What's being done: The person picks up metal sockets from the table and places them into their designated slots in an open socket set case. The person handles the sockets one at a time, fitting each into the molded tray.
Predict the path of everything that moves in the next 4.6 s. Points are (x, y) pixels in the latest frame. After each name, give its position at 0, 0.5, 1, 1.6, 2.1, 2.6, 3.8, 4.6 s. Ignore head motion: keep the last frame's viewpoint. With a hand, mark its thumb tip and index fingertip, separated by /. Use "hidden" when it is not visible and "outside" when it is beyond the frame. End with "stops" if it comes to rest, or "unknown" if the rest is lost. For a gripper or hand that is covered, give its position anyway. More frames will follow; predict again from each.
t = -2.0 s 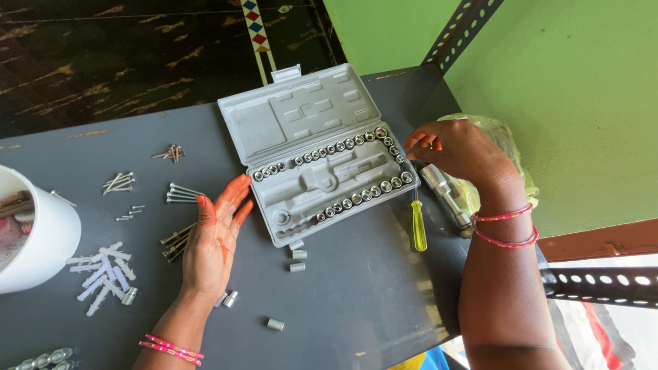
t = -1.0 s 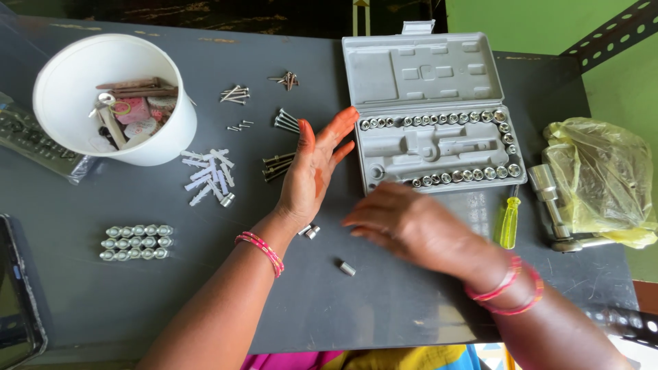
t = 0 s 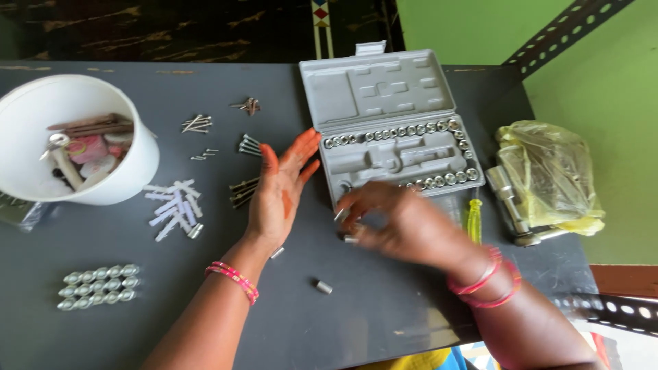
small chrome socket: (340, 215) (386, 185) (372, 143) (361, 137) stops
small chrome socket: (356, 228) (356, 228) (356, 228) (356, 228) (356, 228) hidden (377, 193) (376, 196)
left hand: (259, 148)/(314, 130) (261, 147)/(313, 130) (263, 149)/(315, 131) (261, 150)/(313, 131) (264, 151)/(314, 131) (272, 156)/(320, 132) (268, 155)/(319, 132) unknown
right hand: (357, 231)/(345, 207) (393, 193)/(387, 178) (377, 153)/(379, 136) (387, 136)/(382, 124) (389, 162)/(384, 153) (366, 242)/(355, 229) (386, 201)/(377, 186) (385, 201)/(379, 190)

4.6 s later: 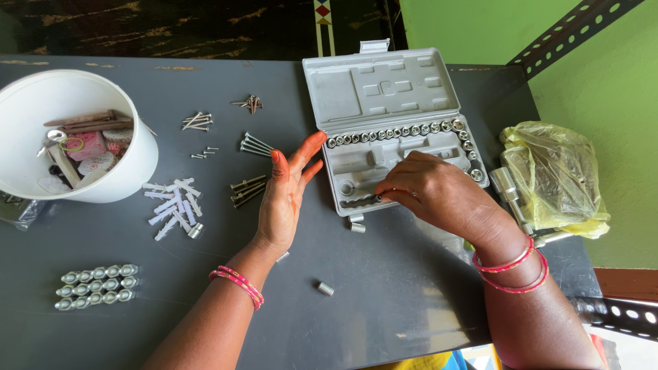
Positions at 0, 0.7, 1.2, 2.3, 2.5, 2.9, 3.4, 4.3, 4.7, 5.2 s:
small chrome socket: (378, 196) (378, 196) (378, 193) (348, 202) (347, 201) (382, 187) (372, 198) stops
small chrome socket: (358, 227) (358, 227) (358, 227) (358, 227) (358, 227) (358, 227) (358, 227) (356, 235) (368, 244) (396, 190)
right hand: (388, 201)/(382, 191) (387, 202)/(381, 191) (384, 204)/(376, 187) (359, 211)/(349, 192) (359, 215)/(354, 196) (386, 198)/(380, 182) (381, 206)/(377, 191) (365, 247)/(361, 235) (365, 260)/(365, 244) (399, 200)/(395, 186)

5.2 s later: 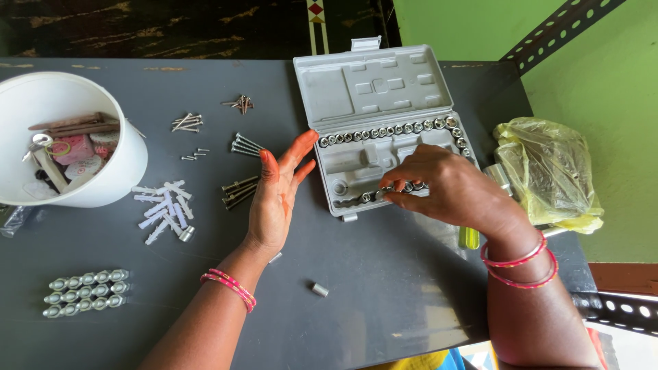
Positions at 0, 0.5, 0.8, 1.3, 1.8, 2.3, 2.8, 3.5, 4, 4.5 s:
small chrome socket: (366, 197) (366, 197) (366, 197) (366, 197) (364, 198) (371, 177) (380, 164) (382, 169) (369, 185) (365, 199)
small chrome socket: (387, 189) (379, 191) (374, 195) (373, 197) (373, 197) (373, 197) (373, 197) (373, 197) hidden hidden
right hand: (392, 199)/(387, 184) (384, 202)/(377, 186) (384, 197)/(380, 185) (384, 191)/(378, 181) (372, 205)/(366, 191) (389, 173)/(375, 163) (395, 157)/(376, 158) (384, 178)/(375, 162) (375, 194)/(366, 177) (377, 209)/(364, 187)

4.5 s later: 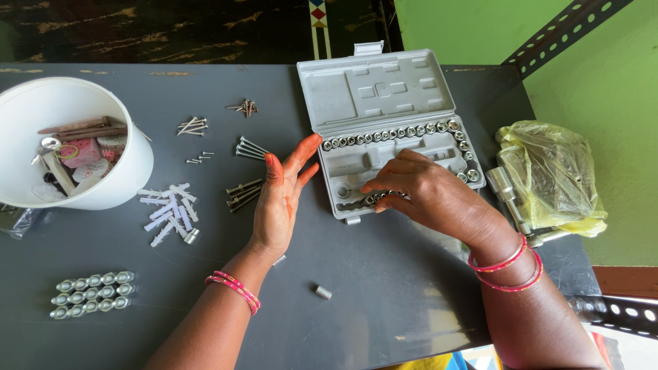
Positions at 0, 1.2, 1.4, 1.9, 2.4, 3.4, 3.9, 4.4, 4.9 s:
small chrome socket: hidden (423, 128) (421, 129) (384, 186) (376, 197) (377, 197) (379, 190) (494, 97) (484, 131)
right hand: (380, 211)/(367, 189) (444, 124)/(416, 115) (435, 128)/(417, 113) (386, 197)/(378, 180) (381, 209)/(375, 191) (383, 210)/(372, 190) (392, 200)/(385, 181) (516, 90)/(489, 80) (489, 135)/(491, 118)

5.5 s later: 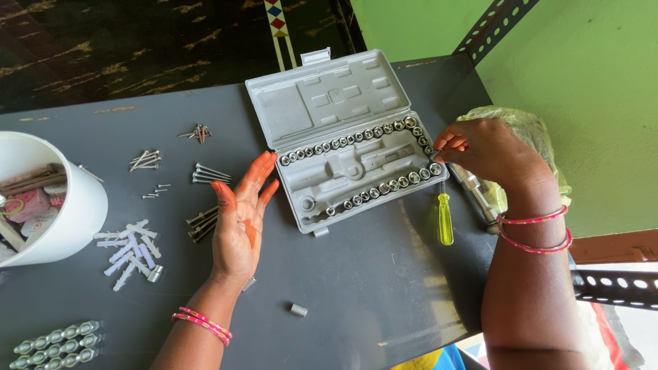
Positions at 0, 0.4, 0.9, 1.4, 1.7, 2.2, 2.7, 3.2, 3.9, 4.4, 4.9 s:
small chrome socket: (434, 155) (438, 157) (435, 156) (436, 156) (439, 154) (391, 196) (326, 254) (352, 219) (319, 212) (337, 199) (335, 206)
right hand: (438, 156)/(440, 146) (442, 153)/(444, 145) (438, 158)/(439, 146) (443, 150)/(441, 145) (442, 150)/(445, 145) (346, 245)/(337, 231) (335, 256)/(329, 240) (353, 232)/(345, 216) (330, 217)/(314, 204) (351, 199)/(338, 190) (347, 207)/(333, 191)

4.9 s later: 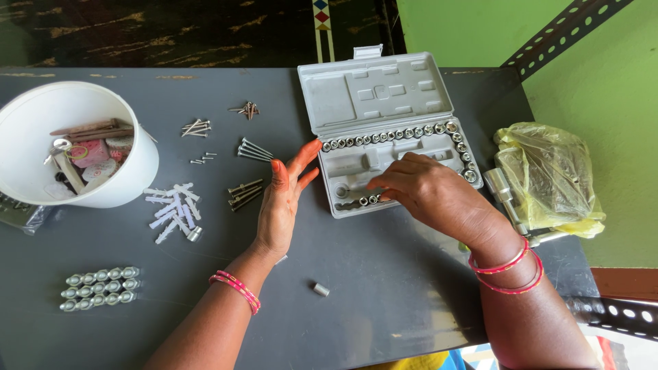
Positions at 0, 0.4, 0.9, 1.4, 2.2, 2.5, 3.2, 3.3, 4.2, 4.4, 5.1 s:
small chrome socket: (321, 290) (321, 290) (339, 247) (358, 205) (349, 202) (358, 201) stops
left hand: (272, 164)/(315, 139) (273, 166)/(316, 140) (275, 169)/(319, 142) (273, 170)/(318, 143) (274, 170)/(319, 142) (273, 169)/(318, 142) (273, 168)/(319, 143) (274, 169)/(318, 142) (250, 157)/(307, 134) stops
right hand: (385, 201)/(374, 184) (374, 209)/(372, 197) (324, 317)/(316, 297) (370, 221)/(352, 200) (355, 206)/(346, 195) (364, 203)/(356, 190) (368, 207)/(357, 191) (367, 206)/(359, 194) (301, 284)/(282, 267) (304, 291)/(286, 277) (309, 298)/(292, 284)

